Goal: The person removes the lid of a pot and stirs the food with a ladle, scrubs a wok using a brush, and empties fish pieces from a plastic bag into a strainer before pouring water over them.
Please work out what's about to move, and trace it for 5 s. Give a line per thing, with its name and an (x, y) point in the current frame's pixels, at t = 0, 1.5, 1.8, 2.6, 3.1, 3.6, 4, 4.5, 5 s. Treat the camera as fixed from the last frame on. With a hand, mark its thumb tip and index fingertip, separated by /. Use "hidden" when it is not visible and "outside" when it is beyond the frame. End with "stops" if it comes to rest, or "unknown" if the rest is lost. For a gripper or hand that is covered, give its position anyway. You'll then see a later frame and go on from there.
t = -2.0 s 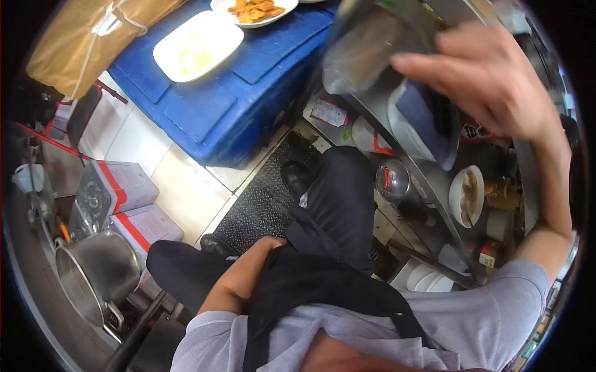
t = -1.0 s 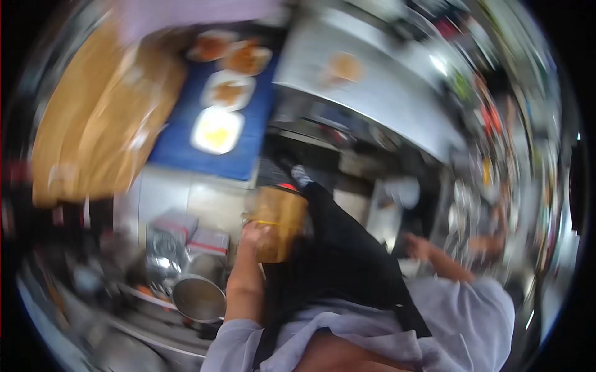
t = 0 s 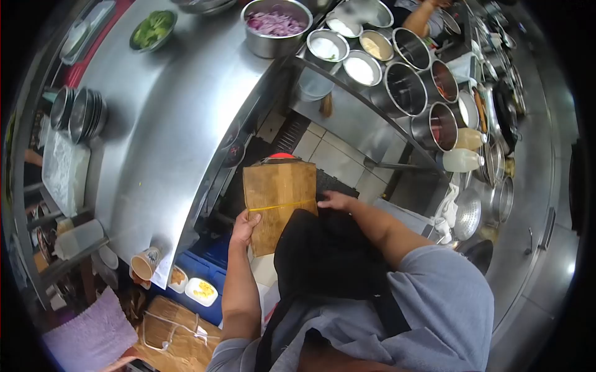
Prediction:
wooden cutting board: (280, 205) (353, 131) (362, 127) stops
paper cup: (145, 263) (145, 263) (145, 263) (143, 264) (189, 256) (186, 186) (149, 157) hidden hidden
left hand: (261, 216)/(261, 208) (256, 277)/(255, 266) (256, 289)/(252, 283) (157, 265)/(130, 266) (213, 263)/(173, 259) (213, 192)/(168, 181) (163, 156)/(135, 154) (327, 54)/(304, 13) (411, 271)/(414, 262)
right hand: (318, 205)/(320, 196) (367, 146)/(364, 145) (359, 151)/(356, 157) (341, 248)/(341, 235) (375, 269)/(372, 264) (386, 283)/(386, 274) (387, 290)/(390, 279) (430, 326)/(432, 321) (404, 310)/(404, 307)

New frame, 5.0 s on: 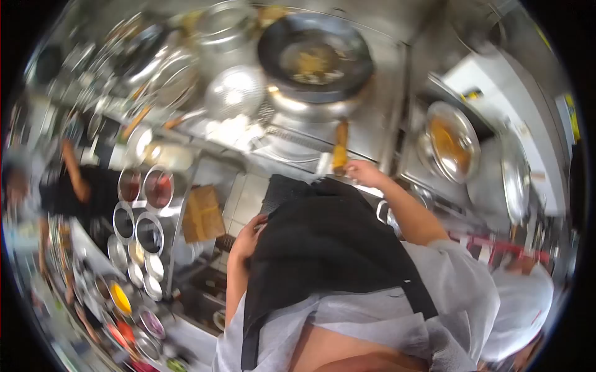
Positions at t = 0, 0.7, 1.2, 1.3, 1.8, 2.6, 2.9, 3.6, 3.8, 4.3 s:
large aluminum pot lid: (515, 181) (515, 181) (515, 181) (515, 181) (512, 178) (448, 129) (415, 129) (414, 125) (410, 123) (419, 119)
long steel ladle with wooden handle: (537, 176) (537, 176) (537, 176) (537, 176) (537, 176) (513, 183) (525, 185) (524, 192) (524, 197) (522, 208)
left hand: (268, 229)/(265, 216) (257, 153)/(258, 149) (367, 158)/(365, 155) (434, 157)/(432, 153) (531, 174)/(536, 162) (482, 122)/(482, 108) (451, 117)/(450, 100) (449, 111)/(448, 94) (446, 110)/(443, 92) (455, 106)/(452, 90)
right hand: (350, 172)/(347, 170) (361, 237)/(361, 241) (395, 276)/(393, 274) (430, 268)/(430, 266) (531, 234)/(531, 229) (526, 194)/(525, 191) (532, 203)/(532, 193) (530, 202)/(531, 200) (531, 207)/(531, 209) (528, 221)/(527, 223)

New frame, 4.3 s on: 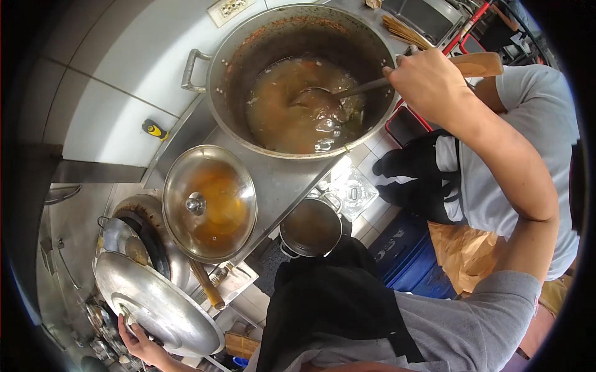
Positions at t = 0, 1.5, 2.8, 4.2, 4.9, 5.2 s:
large aluminum pot lid: (158, 304) (166, 295) (175, 295) (171, 292) (210, 155) (285, 77)
long steel ladle with wooden handle: (368, 87) (330, 56) (358, 74) (362, 52) (438, 71) (458, 179)
left hand: (133, 326)/(122, 316) (139, 312)/(125, 300) (147, 313)/(134, 302) (144, 309)/(130, 299) (128, 150)/(119, 111) (258, 11)/outside
right hand: (409, 82)/(413, 85) (386, 46)/(358, 30) (407, 57)/(392, 54) (432, 49)/(406, 30) (480, 157)/(480, 141) (463, 262)/(465, 253)

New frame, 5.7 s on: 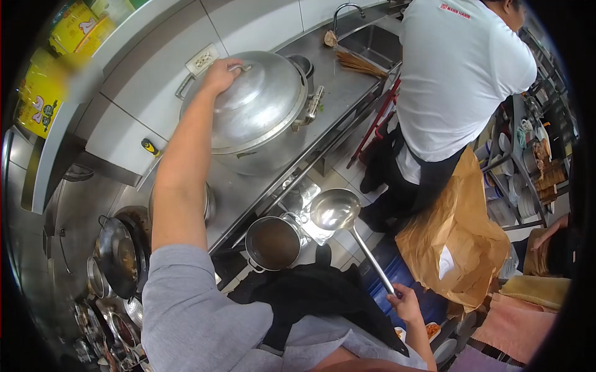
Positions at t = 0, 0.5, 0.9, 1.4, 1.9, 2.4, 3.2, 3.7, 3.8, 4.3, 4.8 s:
long steel ladle with wooden handle: (360, 242) (329, 252) (178, 305) (91, 302) (93, 273) (93, 291) (80, 307) (106, 306) (111, 299) (169, 294) (157, 287)
white cloth: hidden (157, 328) (157, 328) (157, 328) (157, 328) (157, 328) (157, 328) (157, 328) (157, 328) (155, 326) (141, 354)
left hand: (239, 70)/(241, 63) (186, 141)/(171, 118) (153, 342)/(147, 337) outside outside outside outside (174, 360)/(174, 358) (163, 350)/(161, 347) (158, 332)/(150, 326) (130, 358)/(132, 350)
right hand: (388, 298)/(389, 289) (379, 287)/(378, 276) (243, 316)/(241, 313) (109, 308)/(108, 305) (101, 279)/(99, 275) (101, 296)/(100, 292) (82, 306)/(83, 306) (131, 317)/(122, 298) (150, 317)/(136, 299) (221, 316)/(202, 303) (175, 305)/(176, 285)

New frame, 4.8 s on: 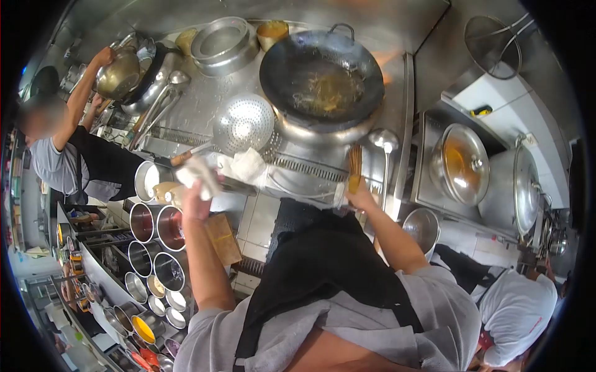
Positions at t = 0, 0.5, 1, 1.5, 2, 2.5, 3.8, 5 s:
black wok: (321, 80) (321, 80) (321, 80) (321, 78) (313, 78) stops
bamboo wok brush: (355, 169) (349, 107) (315, 114) (299, 80) (312, 59) (336, 76) (287, 90) (301, 84)
white cloth: (197, 176) (274, 146) (249, 166) (292, 123) (262, 102) (264, 102) (266, 96) (267, 103)
left hand: (199, 178)/(209, 167) (269, 132)/(279, 134) (244, 165)/(253, 165) (300, 118)/(289, 119) (266, 98)/(265, 95) (267, 100)/(251, 101) stops
right hand: (345, 191)/(362, 177) (374, 126)/(367, 105) (328, 111)/(323, 105) (310, 93)/(314, 84) (318, 71)/(321, 63) (342, 79)/(342, 74) (290, 93)/(288, 87) (308, 90)/(315, 86)

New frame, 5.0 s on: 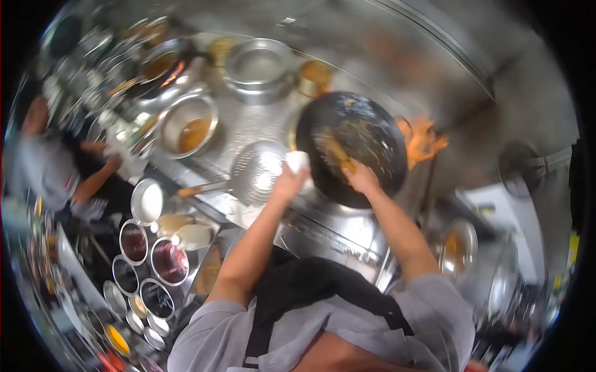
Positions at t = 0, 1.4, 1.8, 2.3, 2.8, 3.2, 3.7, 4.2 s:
black wok: (351, 149) (352, 147) (356, 147) (350, 147) (344, 152) (335, 163) (353, 160) (398, 178)
bamboo wok brush: (336, 153) (354, 123) (383, 178) (323, 156) (339, 134) (397, 211) (404, 252) (416, 227)
white cloth: (297, 163) (296, 161) (297, 160) (286, 165) (294, 158) (283, 170) (291, 152) (346, 156)
left hand: (306, 168)/(280, 162) (306, 167)/(289, 161) (310, 168)/(287, 162) (289, 166)/(279, 160) (310, 165)/(282, 160) (294, 182)/(277, 172) (300, 168)/(292, 154) (350, 175)/(338, 151)
right hand: (345, 168)/(351, 162) (359, 146)/(366, 144) (398, 193)/(400, 182) (334, 170)/(337, 160) (343, 149)/(347, 141) (400, 220)/(397, 213) (402, 265)/(406, 260) (413, 242)/(410, 237)

